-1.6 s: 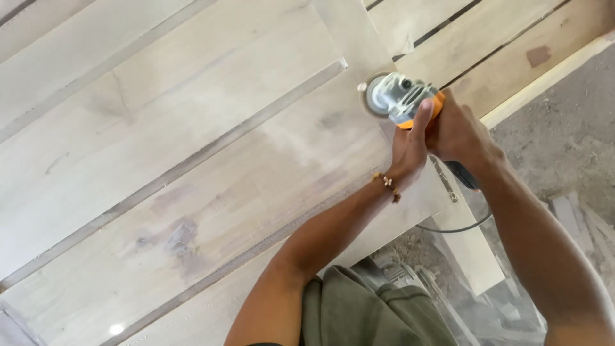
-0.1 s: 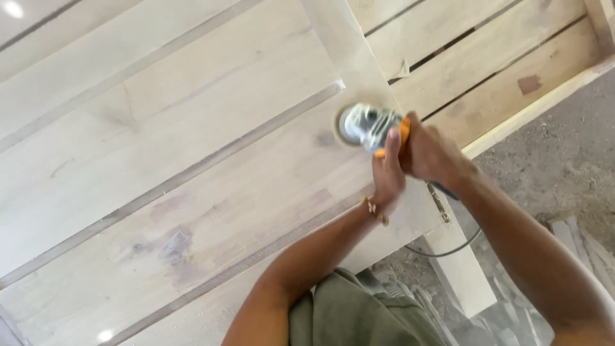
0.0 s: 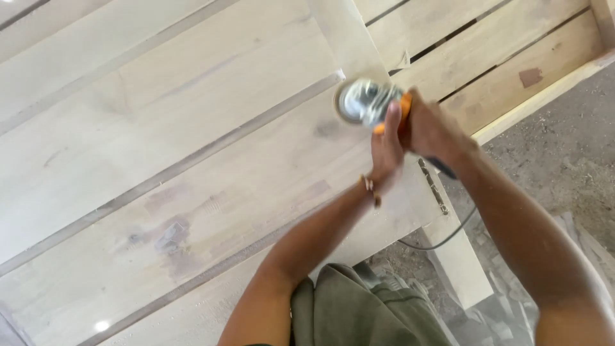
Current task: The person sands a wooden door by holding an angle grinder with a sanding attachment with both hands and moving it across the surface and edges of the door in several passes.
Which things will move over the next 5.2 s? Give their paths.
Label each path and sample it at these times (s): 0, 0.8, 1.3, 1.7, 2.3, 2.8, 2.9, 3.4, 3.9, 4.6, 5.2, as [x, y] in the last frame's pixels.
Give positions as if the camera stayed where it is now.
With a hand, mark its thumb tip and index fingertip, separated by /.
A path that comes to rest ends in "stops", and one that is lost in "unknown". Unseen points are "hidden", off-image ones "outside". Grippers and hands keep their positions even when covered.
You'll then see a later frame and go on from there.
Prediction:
orange and gray angle grinder: [391, 113] [409, 146] [368, 182] [385, 144] [364, 167] [296, 206] [292, 212] [400, 140] [338, 182] [350, 156] [274, 175]
left hand: [392, 106]/[399, 103] [415, 142]/[416, 132] [368, 184]/[380, 170] [391, 133]/[399, 124] [365, 164]/[376, 151] [296, 210]/[321, 192] [282, 219]/[305, 194] [405, 139]/[415, 133] [334, 184]/[352, 174] [346, 158]/[359, 142] [270, 177]/[296, 159]
right hand: [396, 141]/[406, 109] [407, 164]/[429, 136] [374, 197]/[386, 170] [390, 152]/[409, 128] [373, 178]/[386, 150] [305, 215]/[315, 196] [305, 225]/[314, 193] [392, 165]/[408, 135] [340, 195]/[350, 181] [352, 171]/[366, 147] [284, 190]/[296, 161]

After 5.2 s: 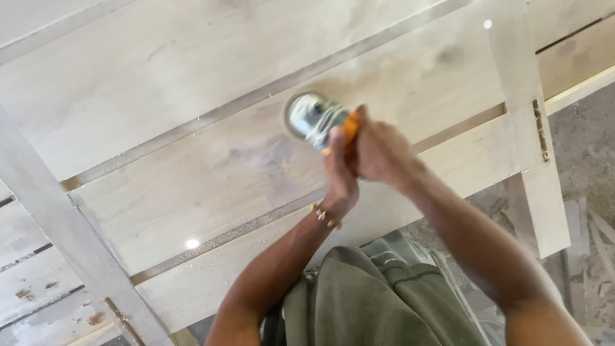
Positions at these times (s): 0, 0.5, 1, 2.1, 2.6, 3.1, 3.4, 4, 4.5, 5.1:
orange and gray angle grinder: [339, 133] [378, 102] [325, 129] [364, 94] [362, 105] [420, 106] [365, 131] [339, 152] [377, 159] [319, 196]
left hand: [344, 131]/[360, 121] [383, 96]/[393, 91] [322, 129]/[335, 116] [363, 87]/[371, 85] [366, 99]/[376, 94] [434, 104]/[434, 111] [366, 129]/[373, 122] [338, 155]/[351, 149] [381, 158]/[389, 153] [325, 199]/[332, 177]
right hand: [347, 150]/[363, 122] [377, 121]/[402, 95] [328, 146]/[345, 120] [355, 120]/[374, 94] [364, 118]/[376, 104] [406, 120]/[414, 109] [361, 152]/[378, 127] [345, 172]/[361, 145] [382, 165]/[399, 153] [331, 211]/[339, 185]

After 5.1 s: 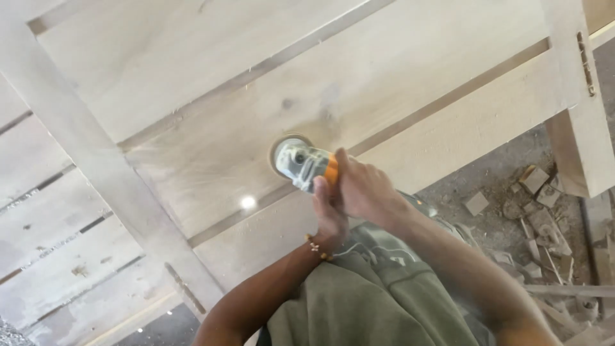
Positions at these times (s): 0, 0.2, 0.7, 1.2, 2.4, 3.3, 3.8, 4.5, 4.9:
orange and gray angle grinder: [323, 173] [388, 150] [436, 91] [338, 139] [291, 133] [334, 104] [228, 147] [379, 85] [211, 165]
left hand: [328, 175]/[336, 153] [391, 150]/[395, 135] [451, 85]/[452, 88] [335, 140]/[347, 122] [286, 137]/[312, 123] [337, 100]/[354, 92] [215, 155]/[240, 125] [400, 80]/[409, 74] [201, 172]/[227, 143]
right hand: [336, 188]/[343, 161] [388, 163]/[392, 146] [424, 117]/[442, 96] [345, 154]/[357, 125] [283, 164]/[298, 128] [329, 125]/[351, 102] [247, 171]/[249, 130] [364, 104]/[373, 91] [220, 188]/[228, 149]

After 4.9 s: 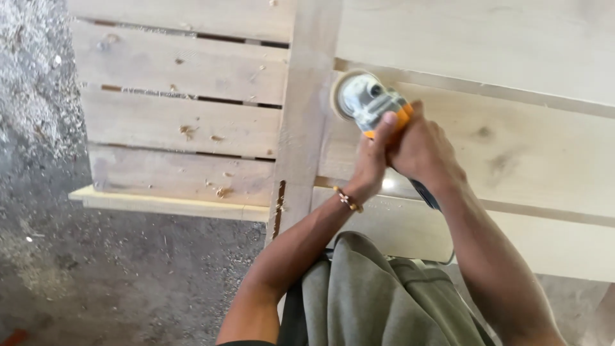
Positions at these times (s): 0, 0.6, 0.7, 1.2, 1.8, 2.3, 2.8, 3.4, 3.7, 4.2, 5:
orange and gray angle grinder: [386, 118] [345, 128] [357, 135] [368, 118] [385, 127] [352, 152] [348, 159] [340, 103] [335, 171] [339, 154] [347, 142]
left hand: [390, 118]/[403, 112] [345, 125]/[365, 125] [352, 132]/[362, 116] [374, 118]/[390, 124] [391, 123]/[402, 121] [346, 159]/[361, 145] [338, 166]/[348, 144] [333, 98]/[350, 91] [330, 174]/[345, 156] [328, 157]/[349, 135] [340, 151]/[359, 132]
right hand: [381, 141]/[412, 118] [345, 149]/[364, 120] [351, 158]/[371, 124] [366, 137]/[388, 120] [380, 145]/[403, 125] [361, 177]/[370, 130] [358, 180]/[362, 139] [346, 126]/[357, 91] [345, 189]/[341, 145] [351, 168]/[353, 124] [349, 163]/[361, 126]

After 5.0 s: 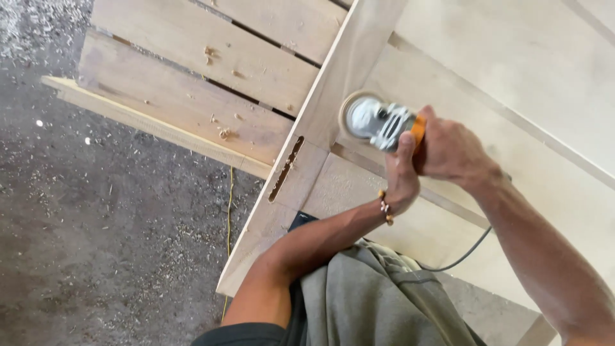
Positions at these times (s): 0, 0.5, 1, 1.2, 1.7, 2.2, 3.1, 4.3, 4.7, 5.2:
orange and gray angle grinder: [406, 133] [413, 127] [415, 118] [388, 164] [410, 117] [407, 142] [395, 182] [415, 169] [478, 207] [411, 169]
left hand: [406, 138]/[415, 127] [416, 127]/[427, 125] [417, 120]/[426, 118] [387, 172]/[395, 152] [413, 113]/[427, 120] [409, 143]/[405, 125] [401, 182]/[410, 179] [423, 168]/[422, 169] [494, 207]/[483, 202] [408, 173]/[410, 170]
right hand: [403, 153]/[424, 121] [405, 151]/[428, 118] [409, 148]/[428, 113] [390, 181]/[402, 150] [404, 143]/[424, 123] [407, 169]/[420, 124] [390, 204]/[404, 193] [405, 187]/[424, 173] [467, 213]/[482, 215] [410, 189]/[428, 169]

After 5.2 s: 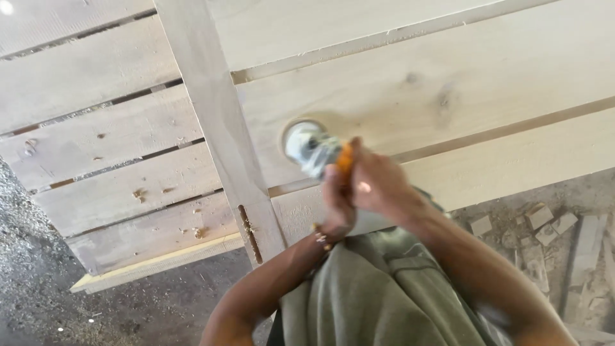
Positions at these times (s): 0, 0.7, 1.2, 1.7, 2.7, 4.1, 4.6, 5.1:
orange and gray angle grinder: [335, 161] [363, 121] [415, 109] [317, 104] outside [289, 151] [532, 112] outside
left hand: [331, 169]/[348, 153] [359, 123]/[379, 114] [423, 108]/[424, 102] [310, 106]/[336, 92] outside [280, 163]/[302, 134] [548, 108]/[541, 105] outside
right hand: [341, 184]/[349, 151] [360, 147]/[381, 118] [394, 122]/[423, 111] [325, 131]/[342, 96] outside [302, 174]/[314, 129] [525, 140]/[553, 112] outside

